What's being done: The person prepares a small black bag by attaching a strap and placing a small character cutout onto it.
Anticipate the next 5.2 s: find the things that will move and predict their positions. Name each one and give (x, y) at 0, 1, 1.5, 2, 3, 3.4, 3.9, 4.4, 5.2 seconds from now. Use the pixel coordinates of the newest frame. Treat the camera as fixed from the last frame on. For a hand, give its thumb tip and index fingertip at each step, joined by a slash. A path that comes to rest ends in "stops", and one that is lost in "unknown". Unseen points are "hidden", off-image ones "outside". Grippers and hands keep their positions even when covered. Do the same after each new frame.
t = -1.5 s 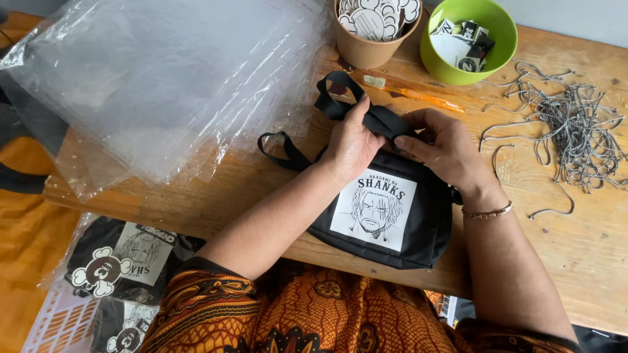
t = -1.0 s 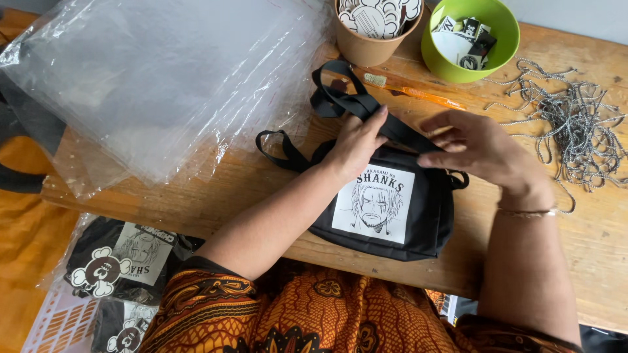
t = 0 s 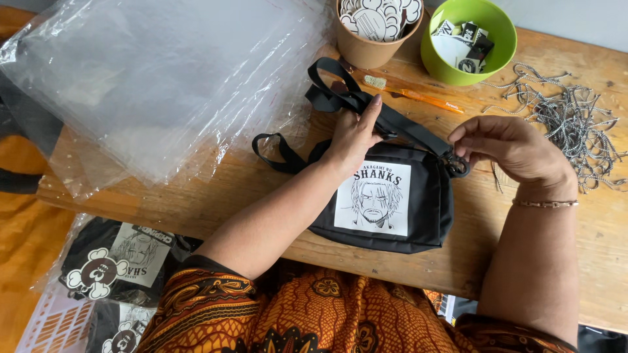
small black bag with white Shanks print: (381, 197) (384, 190) (383, 192) (384, 197) (379, 199) (384, 202) (379, 228) (376, 224) (383, 219)
black webbing shoulder strap: (360, 102) (357, 102) (365, 102) (361, 107) (397, 102) (378, 112) (350, 130) (332, 134) hidden
left hand: (380, 98)/(376, 111) (373, 99)/(377, 109) (389, 111)/(392, 110) (415, 117)/(410, 112) (387, 166)/(387, 157) (400, 162)/(406, 158) (409, 190)/(406, 170) (396, 181)/(406, 150) (370, 151)/(346, 154)
right hand: (461, 146)/(452, 141) (454, 147)/(453, 143) (427, 132)/(426, 142) (405, 139)/(409, 129) (412, 134)/(417, 123) (408, 147)/(409, 135) (409, 188)/(410, 181) (407, 207)/(396, 170) (413, 187)/(418, 175)

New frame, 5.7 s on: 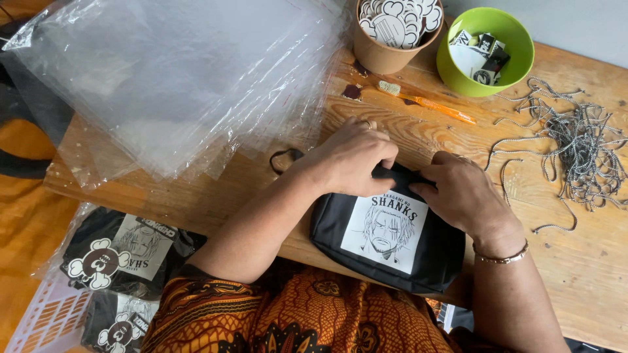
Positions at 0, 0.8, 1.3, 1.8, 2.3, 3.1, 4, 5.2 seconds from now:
small black bag with white Shanks print: (389, 227) (386, 212) (382, 199) (378, 197) (369, 197) (368, 206) (368, 211) (370, 215)
black webbing shoulder strap: hidden (374, 137) (391, 117) (392, 120) (390, 127) (392, 138) (416, 145) (413, 147)
left hand: (393, 184)/(384, 170) (389, 144)/(384, 122) (384, 154)/(383, 105) (378, 141)/(380, 124) (369, 144)/(371, 129) (360, 156)/(366, 137) (359, 170)/(362, 126) (364, 159)/(368, 153)
right hand: (413, 189)/(423, 182) (393, 167)/(399, 159) (401, 154)/(408, 144) (396, 159)/(404, 156) (380, 178)/(389, 171) (380, 165)/(387, 155) (374, 171)/(388, 172) (364, 182)/(372, 137)

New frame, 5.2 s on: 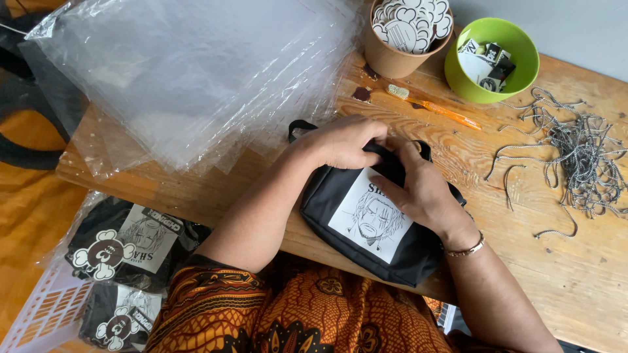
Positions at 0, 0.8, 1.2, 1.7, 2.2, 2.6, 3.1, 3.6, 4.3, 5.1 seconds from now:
black webbing shoulder strap: (421, 149) (408, 140) (405, 133) (411, 148) (405, 152) (387, 164) hidden hidden hidden hidden
left hand: (373, 159)/(376, 154) (379, 185)/(376, 158) (381, 180)/(380, 157) (382, 182)/(392, 162) (383, 184)/(380, 147) (384, 185)/(397, 149) (379, 192)/(387, 166) (378, 194)/(357, 161) (382, 185)/(360, 164) (385, 186)/(356, 171)
right hand: (372, 181)/(382, 138) (417, 198)/(421, 174) (414, 198)/(411, 171) (403, 159)/(393, 134) (419, 163)/(408, 152) (388, 203)/(383, 167) (392, 199)/(388, 164) (429, 207)/(434, 172) (406, 193)/(428, 195) (380, 194)/(385, 179)

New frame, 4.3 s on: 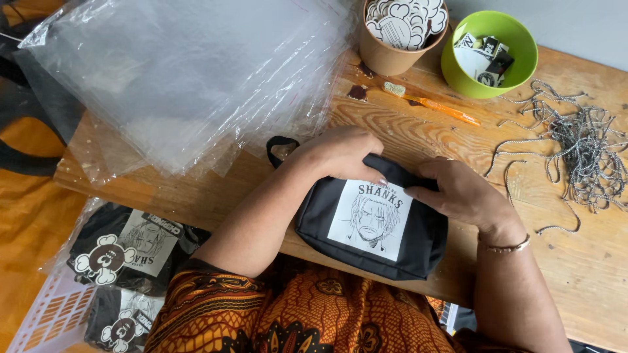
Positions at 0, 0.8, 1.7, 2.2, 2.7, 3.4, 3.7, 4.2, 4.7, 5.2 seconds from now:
small black bag with white Shanks print: (373, 216) (374, 215) (374, 218) (384, 209) (396, 184) (391, 189) stops
left hand: (381, 184)/(358, 164) (384, 185)/(354, 171) (378, 181)/(372, 165) (387, 166)/(381, 152) (410, 170)/(425, 134) (433, 225)/(425, 147) (432, 224)/(422, 149) (413, 210)/(418, 151) (428, 222)/(431, 148) (430, 226)/(440, 159)
right hand: (406, 192)/(428, 194) (379, 194)/(383, 179) (391, 186)/(397, 174) (408, 159)/(421, 162) (420, 155)/(427, 129) (424, 149)/(425, 139) (432, 148)/(439, 132) (396, 196)/(427, 155) (484, 163)/(490, 155) (448, 166)/(444, 162)

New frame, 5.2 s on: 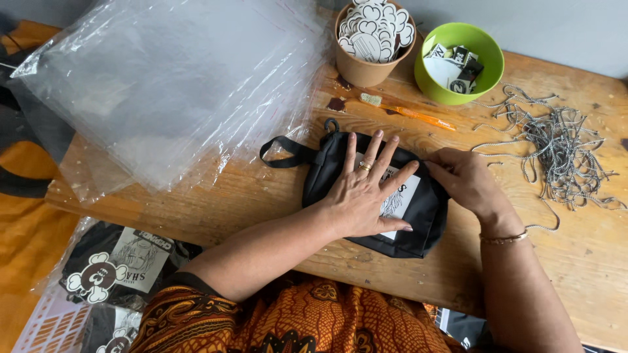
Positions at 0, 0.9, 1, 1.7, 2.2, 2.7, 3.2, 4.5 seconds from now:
left hand: (409, 228)/(415, 163) (414, 227)/(409, 161) (408, 218)/(398, 156) (401, 183)/(386, 123) (397, 185)/(383, 142) (394, 185)/(392, 140) (403, 195)/(405, 153) (361, 145)/(339, 140)
right hand: (428, 169)/(424, 166) (384, 181)/(413, 145) (378, 187)/(408, 151) (381, 191)/(399, 145) (384, 186)/(420, 136) (432, 158)/(437, 141) (407, 156)/(415, 168) (387, 181)/(399, 149)

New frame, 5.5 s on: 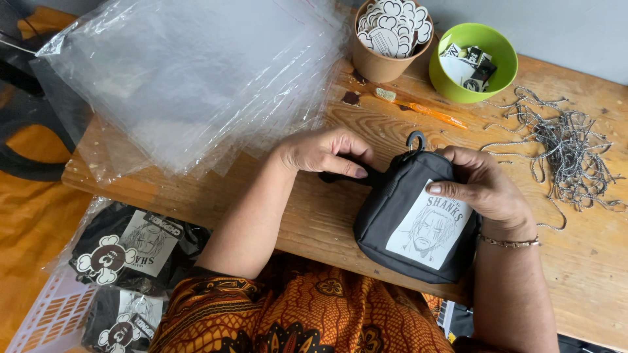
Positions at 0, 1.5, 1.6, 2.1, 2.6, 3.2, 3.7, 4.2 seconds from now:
small black bag with white Shanks print: (419, 218) (404, 211) (403, 213) (406, 218) (405, 215) (405, 215) (404, 215) (405, 210)
left hand: (365, 176)/(377, 177) (400, 183)/(391, 176) (398, 184)/(389, 178) (400, 193)/(390, 184) (401, 182)/(389, 177) (401, 183)/(395, 179) (399, 183)/(392, 179) (395, 173)/(384, 171)
right hand: (431, 192)/(430, 174) (403, 193)/(410, 175) (398, 203)/(411, 186) (396, 217)/(412, 206) (394, 210)/(418, 206) (400, 204)/(416, 193) (392, 207)/(406, 195) (397, 198)/(413, 185)

